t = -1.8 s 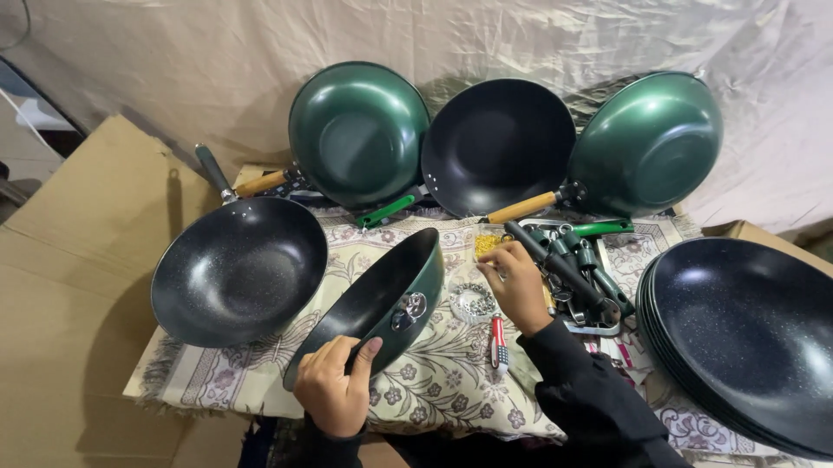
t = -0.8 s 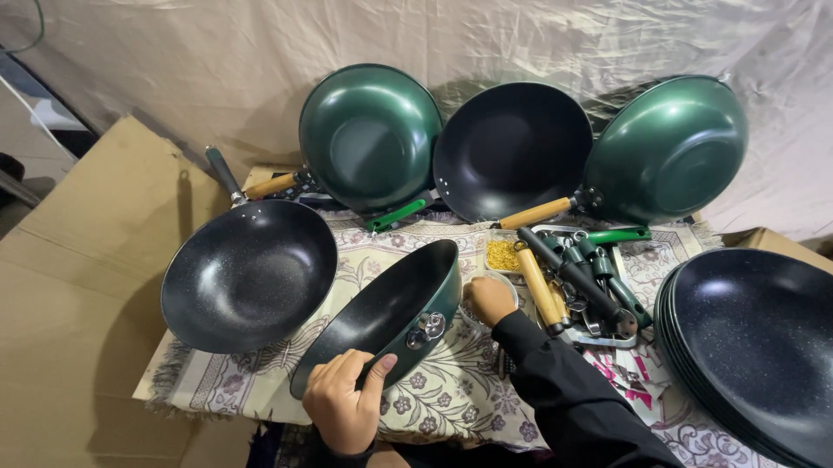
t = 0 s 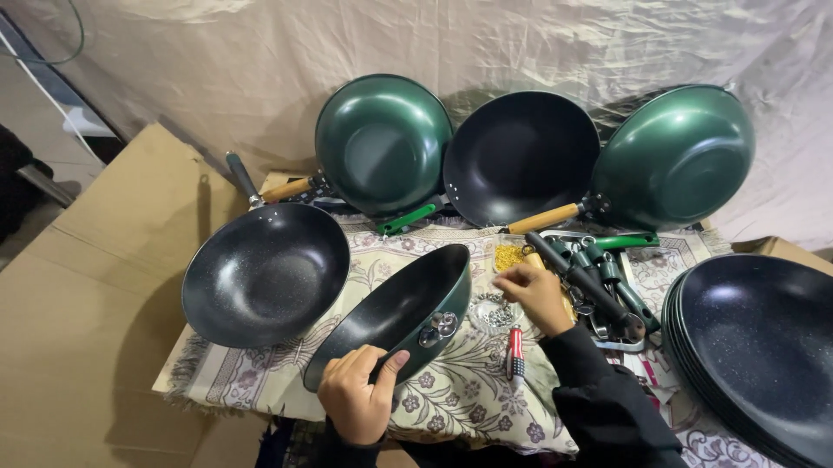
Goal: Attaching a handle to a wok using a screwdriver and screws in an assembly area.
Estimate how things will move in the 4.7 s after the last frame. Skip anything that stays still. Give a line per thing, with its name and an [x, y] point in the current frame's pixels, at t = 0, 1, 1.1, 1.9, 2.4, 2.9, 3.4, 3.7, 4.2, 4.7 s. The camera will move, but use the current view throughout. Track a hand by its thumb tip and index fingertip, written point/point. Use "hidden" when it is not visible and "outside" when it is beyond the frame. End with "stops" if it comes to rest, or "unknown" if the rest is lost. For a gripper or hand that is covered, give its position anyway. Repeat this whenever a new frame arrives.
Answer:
left hand: [404, 353]/[387, 365] [415, 357]/[397, 369] [416, 357]/[398, 372] [416, 359]/[398, 373] [420, 361]/[400, 376] [416, 360]/[399, 372] [430, 376]/[423, 374] [438, 373]/[436, 355] stops
right hand: [492, 282]/[494, 283] [428, 338]/[416, 341] [427, 339]/[414, 343] [426, 333]/[394, 333] [442, 330]/[400, 331] [469, 330]/[404, 328] [474, 316]/[408, 327] [475, 324]/[408, 319] [484, 274]/[484, 249] [504, 300]/[497, 311]

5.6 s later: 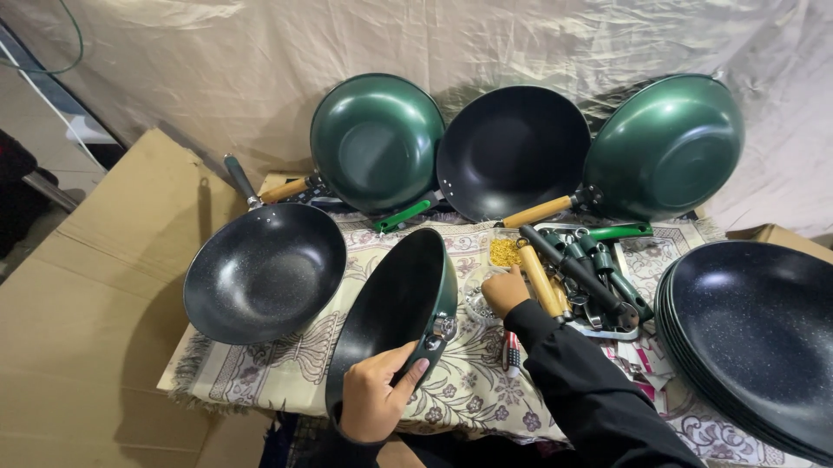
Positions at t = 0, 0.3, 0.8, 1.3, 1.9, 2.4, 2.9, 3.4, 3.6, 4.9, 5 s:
right hand: [497, 287]/[498, 299] [499, 288]/[499, 299] [475, 287]/[483, 286] [440, 348]/[452, 349] [434, 348]/[442, 346] [436, 342]/[443, 342] [435, 345]/[440, 339] [432, 348]/[442, 341] [431, 349]/[447, 341] [438, 351]/[443, 342] [437, 347]/[447, 336]

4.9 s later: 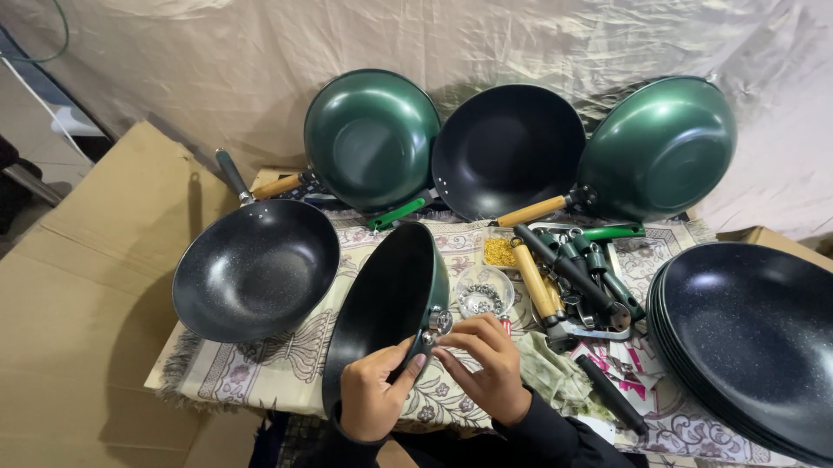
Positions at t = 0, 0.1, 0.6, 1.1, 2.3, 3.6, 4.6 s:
green wok with metal handle bracket: [385, 311] [386, 311] [387, 312] [388, 313] [386, 312] [387, 299] [413, 318]
clear round tub of silver screws: [483, 294] [483, 294] [483, 294] [483, 294] [483, 294] [449, 256] [449, 225]
left hand: [422, 357]/[421, 337] [423, 357]/[421, 336] [428, 358]/[425, 333] [430, 360]/[423, 336] [429, 355]/[421, 332] [425, 351]/[418, 330] [482, 365]/[483, 326]
right hand: [433, 350]/[438, 342] [432, 347]/[443, 336] [433, 343]/[438, 336] [434, 343]/[436, 335] [436, 339]/[438, 328] [450, 266]/[455, 272] [500, 346]/[499, 327]

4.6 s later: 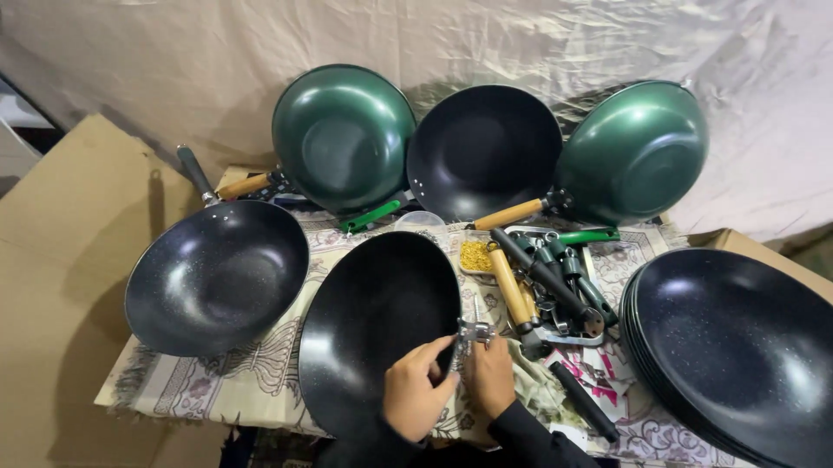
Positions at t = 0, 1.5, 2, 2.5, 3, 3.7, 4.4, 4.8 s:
green wok with metal handle bracket: [381, 330] [389, 324] [409, 361] [436, 360] stops
flag-pattern screwdriver: [479, 328] [493, 366] [505, 315] [489, 272] [485, 273] [442, 300] [437, 326] [439, 324]
left hand: [452, 377]/[454, 336] [458, 283]/[467, 266] [416, 273]/[423, 258] [386, 280]/[381, 273] [401, 269]/[395, 264] [439, 295]/[439, 295] [436, 310]/[430, 317] [438, 309]/[431, 317]
right hand: [474, 353]/[474, 332] [462, 362]/[484, 360] [493, 326]/[502, 309] [485, 281]/[493, 270] [457, 279]/[477, 269] [435, 311]/[441, 290] [431, 352]/[438, 318] [430, 349]/[439, 317]

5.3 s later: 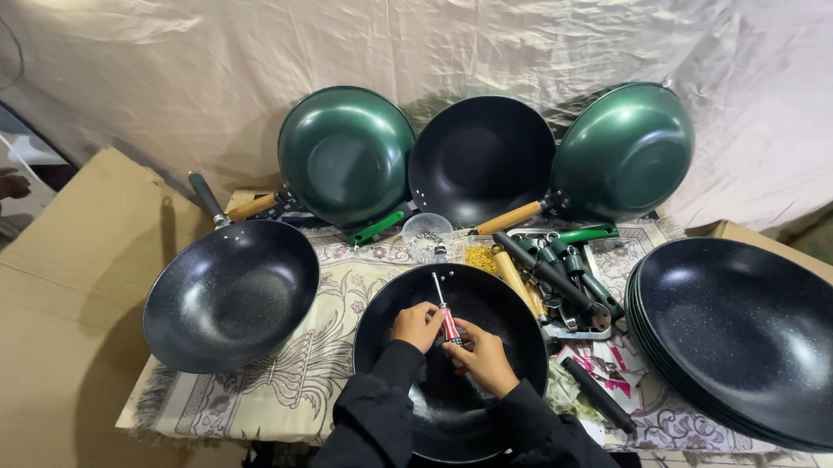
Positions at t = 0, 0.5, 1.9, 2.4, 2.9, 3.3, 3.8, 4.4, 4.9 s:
right hand: [444, 346]/[450, 318] [445, 345]/[450, 318] [443, 356]/[452, 316] [446, 344]/[451, 315] [447, 344]/[455, 301] [442, 349]/[448, 309] [452, 334]/[442, 322] [453, 333]/[443, 321] [453, 335]/[450, 324]

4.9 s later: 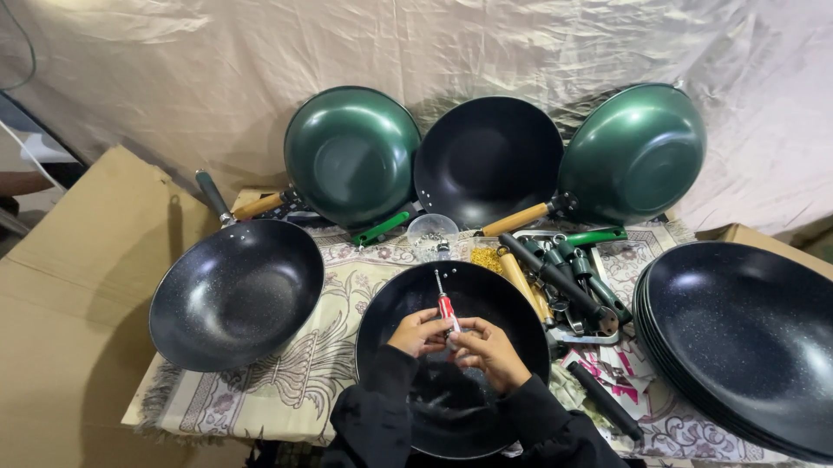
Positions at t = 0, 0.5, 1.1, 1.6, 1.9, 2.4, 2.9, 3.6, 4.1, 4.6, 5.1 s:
left hand: [453, 319]/[455, 315] [453, 320]/[449, 308] [452, 317]/[443, 303] [453, 326]/[448, 306] [453, 325]/[449, 306] [453, 321]/[447, 302] [454, 322]/[449, 304] [454, 321]/[448, 301] [456, 321]/[445, 302] [453, 319]/[451, 301] [453, 316]/[443, 302]

